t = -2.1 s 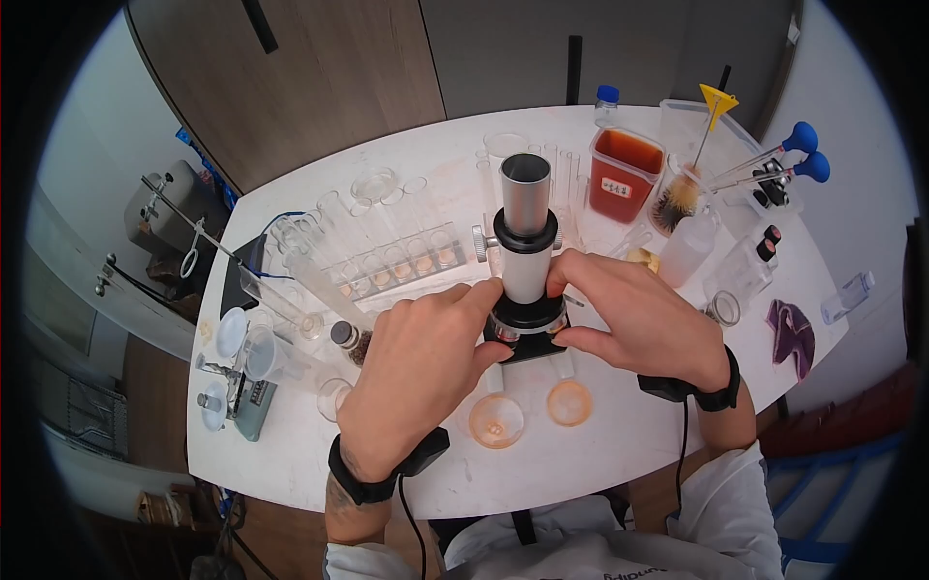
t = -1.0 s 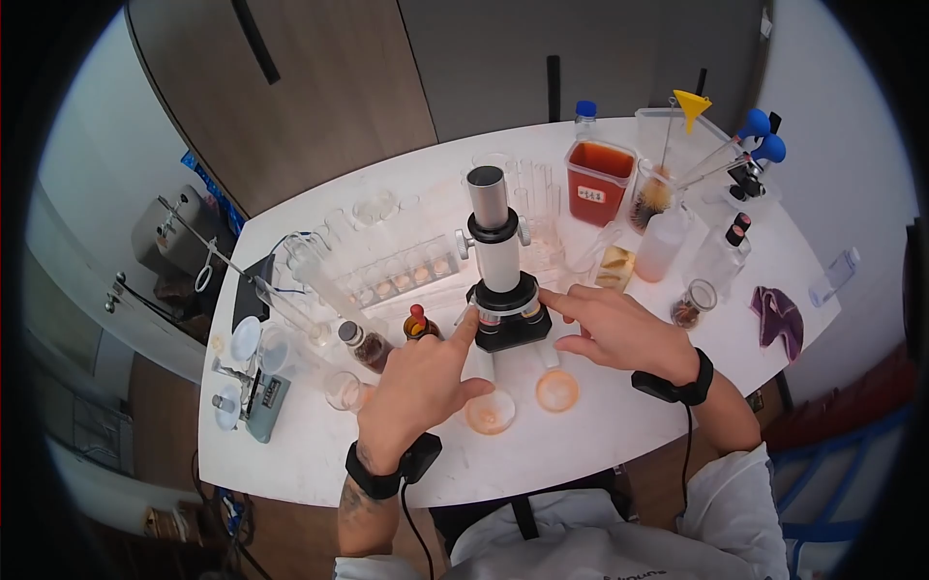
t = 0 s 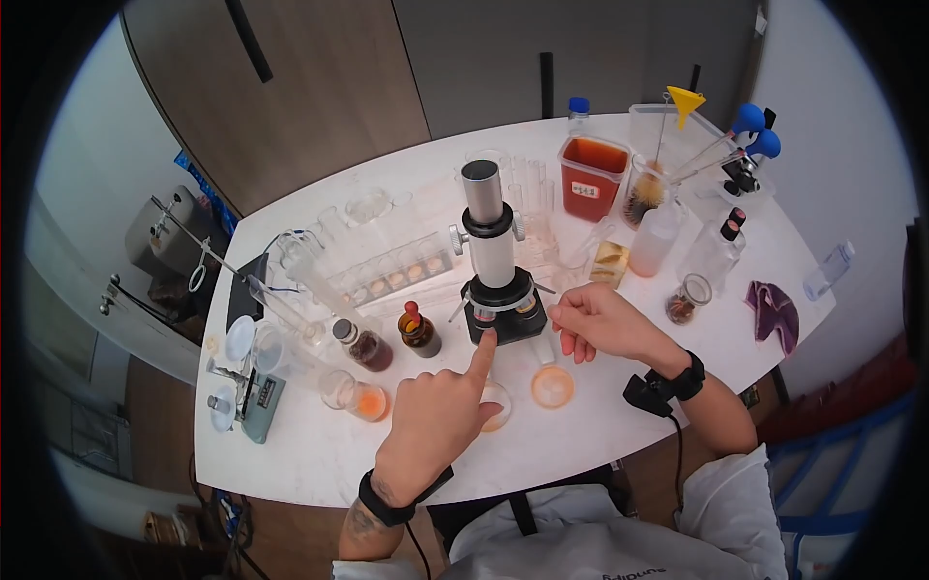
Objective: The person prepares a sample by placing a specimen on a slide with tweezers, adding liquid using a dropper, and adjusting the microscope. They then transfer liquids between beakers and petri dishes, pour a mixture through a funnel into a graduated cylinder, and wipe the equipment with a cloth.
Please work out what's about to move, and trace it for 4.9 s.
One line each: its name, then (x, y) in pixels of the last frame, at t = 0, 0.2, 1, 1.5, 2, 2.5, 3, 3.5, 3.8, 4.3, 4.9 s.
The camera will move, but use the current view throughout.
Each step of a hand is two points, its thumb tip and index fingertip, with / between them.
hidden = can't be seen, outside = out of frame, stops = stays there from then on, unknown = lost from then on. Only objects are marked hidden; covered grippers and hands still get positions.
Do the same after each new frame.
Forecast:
small glass beaker: (356, 396) (356, 396) (356, 396) (356, 396) (356, 396) (356, 396) (356, 396) (356, 396) (356, 396) (353, 397) (392, 407)
glass microscope slide: (543, 309) (549, 312) (571, 365) (565, 374) (573, 361) (561, 379) (558, 380) hidden hidden hidden hidden
left hand: (494, 410)/(487, 333) (496, 414)/(490, 336) (471, 414)/(458, 366) (471, 413)/(457, 369) (466, 414)/(452, 373) (462, 437)/(445, 391) (420, 442)/(400, 404) (320, 406)/(304, 395) (352, 411)/(315, 364) (359, 410)/(332, 366) (400, 420)/(374, 380)
right hand: (550, 314)/(560, 334) (555, 313)/(565, 335) (590, 373)/(599, 370) (589, 384)/(595, 383) (593, 370)/(596, 368) (578, 363)/(584, 383) (579, 375)/(588, 384) (593, 360)/(600, 380) (588, 368)/(588, 377) (486, 428)/(495, 411) (453, 445)/(455, 421)

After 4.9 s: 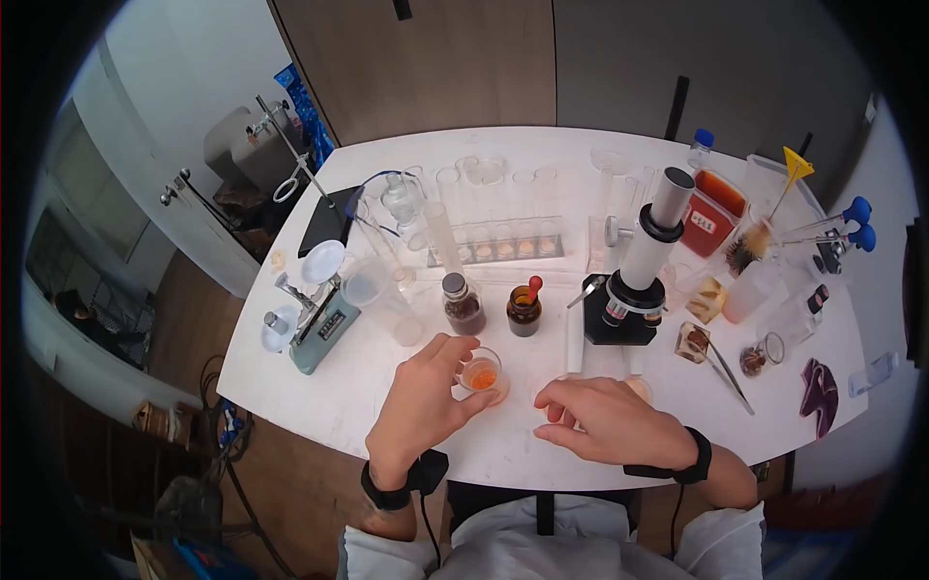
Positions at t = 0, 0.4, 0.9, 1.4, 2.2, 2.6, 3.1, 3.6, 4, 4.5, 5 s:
clear plastic funnel: (367, 284) (367, 284) (367, 284) (367, 284) (367, 284) (367, 284) (359, 266) (387, 236) (482, 347) (465, 371) (434, 365)
glass test tube: hidden hidden (682, 248) (706, 216) (546, 441) (526, 443) (530, 440) (494, 425) (468, 411) (441, 421) (422, 409)
left hand: (490, 393)/(476, 345) (410, 313)/(409, 304) (419, 310)/(419, 295) (412, 351)/(408, 335) (546, 456)/(542, 432) (525, 456)/(519, 438) (516, 460)/(515, 438) (487, 451)/(485, 426) (468, 439)/(459, 416) (451, 426)/(442, 405) (433, 418)/(423, 394)
right hand: (541, 432)/(546, 408) (596, 421)/(599, 399) (702, 223)/(708, 224) (726, 190)/(731, 191) (542, 464)/(557, 436) (485, 390)/(498, 353) (357, 309)/(357, 256) (346, 284)/(358, 167) (483, 437)/(420, 239) (477, 394)/(471, 309) (480, 402)/(498, 355)

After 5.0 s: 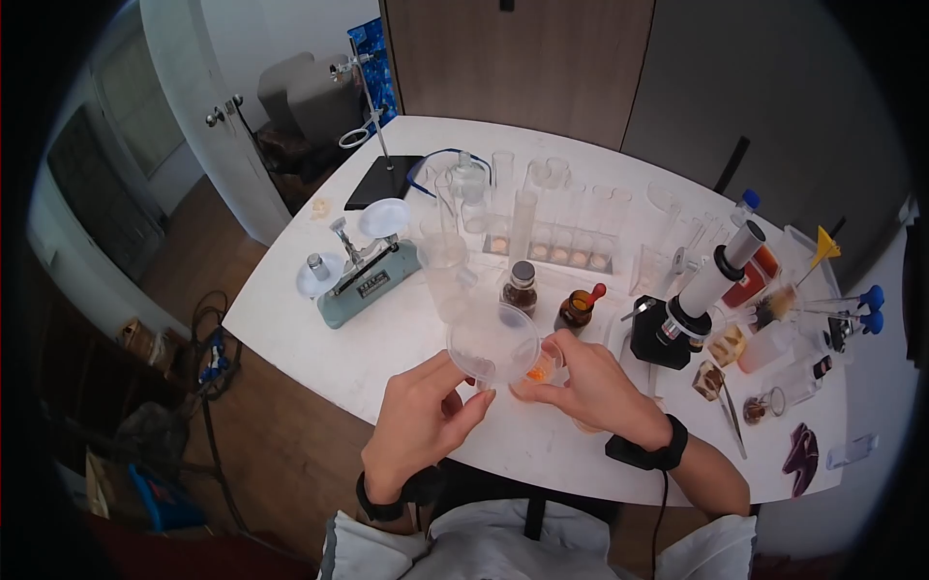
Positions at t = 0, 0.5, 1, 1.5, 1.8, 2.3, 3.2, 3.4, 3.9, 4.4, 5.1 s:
small glass beaker: (539, 368) (580, 353) (629, 340) (632, 365) (635, 365) (634, 373) (636, 375) (628, 377) (616, 384) stops
clear plastic funnel: (492, 345) (493, 347) (553, 369) (570, 383) (578, 386) (583, 388) (587, 388) (586, 388) (581, 386) stops
glass test tube: (479, 386) (475, 390) (517, 405) (530, 411) stops
left hand: (488, 397)/(484, 371) (482, 401)/(478, 377) (518, 420)/(519, 393) (523, 426)/(531, 398) (526, 427)/(537, 397) (529, 428)/(542, 399) (534, 429)/(546, 401) (532, 429)/(545, 400) (541, 424)/(542, 404) stops
right hand: (527, 391)/(549, 350) (568, 376)/(576, 326) (630, 384)/(599, 271) (637, 409)/(589, 274) (643, 407)/(593, 277) (648, 411)/(589, 292) (652, 416)/(580, 299) (647, 411)/(574, 300) (638, 411)/(565, 310) (640, 411)/(563, 321) (638, 406)/(561, 325)

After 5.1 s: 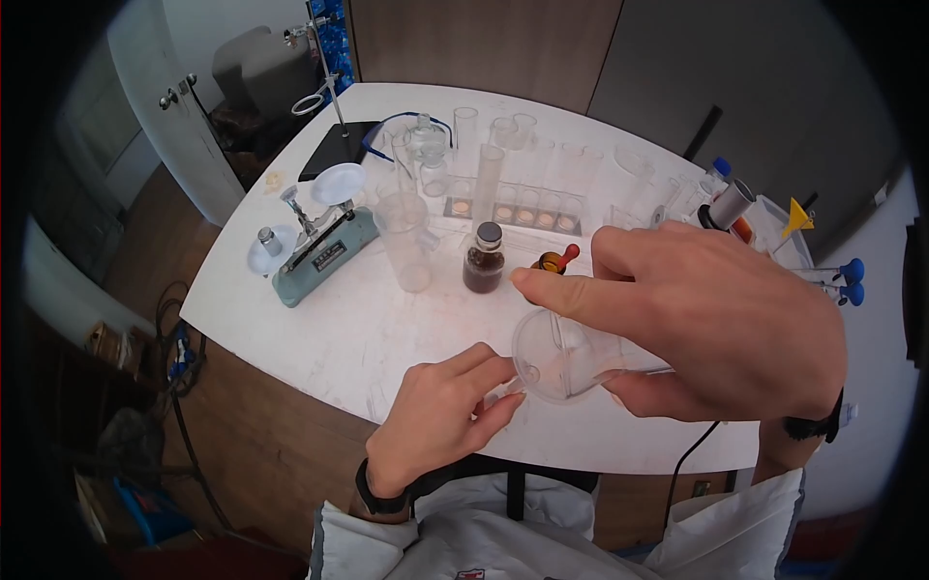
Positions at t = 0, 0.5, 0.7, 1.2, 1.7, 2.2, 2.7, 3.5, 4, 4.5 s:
small glass beaker: (602, 355) (604, 356) (645, 300) (552, 326) (513, 320) (506, 323) stops
clear plastic funnel: (553, 357) (549, 356) (523, 348) (445, 325) (457, 322) (478, 327) (573, 353) (595, 351) (377, 134) (403, 202)
glass test tube: (509, 387) (506, 389) hidden hidden hidden (438, 384) (492, 399) (583, 419) (658, 391) (769, 300)
left hand: (517, 398)/(513, 379) (517, 397)/(516, 377) (496, 396)/(502, 370) (462, 374)/(462, 351) (475, 372)/(469, 342) (486, 377)/(486, 351) (564, 404)/(563, 370) (608, 400)/(598, 273) (416, 148)/(372, 87) (412, 220)/(390, 153)
right hand: (631, 376)/(542, 286) (631, 375)/(544, 286) (641, 352)/(590, 227) (555, 349)/(560, 293) (514, 331)/(522, 285) (533, 346)/(538, 280) (571, 390)/(570, 353) (587, 418)/(590, 396) (675, 377)/(679, 356) (804, 277)/(805, 265)

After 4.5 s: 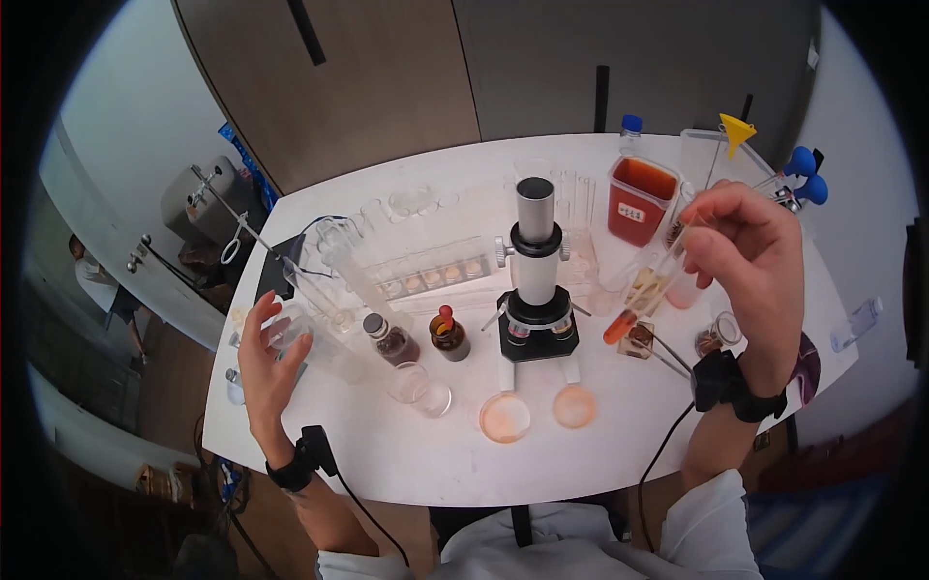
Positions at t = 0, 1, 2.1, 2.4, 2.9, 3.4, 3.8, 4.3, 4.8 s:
glass test tube: (647, 287) (595, 224) stops
left hand: (307, 339)/(274, 293) (298, 358)/(255, 313) (281, 375)/(267, 368) (327, 381)/(323, 377) (426, 415)/(401, 355) (416, 413)/(395, 350) stops
right hand: (678, 241)/(680, 221) (597, 196)/(607, 190) (620, 174)/(631, 178) (668, 158)/(656, 162) (722, 153)/(713, 159) (813, 189)/(812, 199) (810, 178)/(825, 194) (817, 182)/(827, 192) (813, 171)/(823, 173)

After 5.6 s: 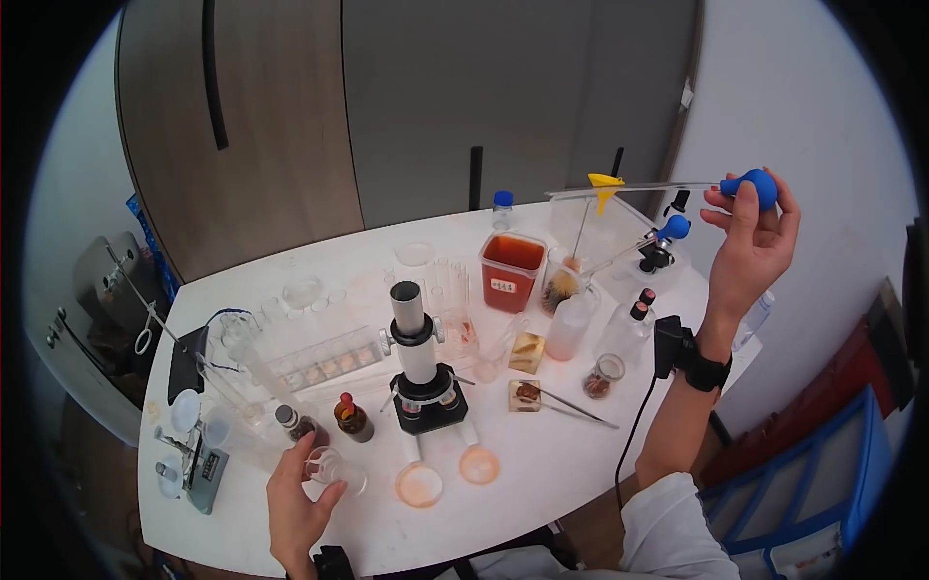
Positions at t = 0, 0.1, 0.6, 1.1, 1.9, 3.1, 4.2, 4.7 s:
glass pipette with blue bulb: (660, 187) (643, 202) (613, 231) (614, 235) (620, 225) (505, 400) (401, 477) (401, 482)
right hand: (743, 182)/(759, 170) (716, 185)/(732, 169) (656, 206)/(671, 187) (661, 210)/(676, 185) (685, 208)/(704, 187) (771, 382)/(763, 305) (587, 465)/(608, 353) (583, 467)/(609, 379)

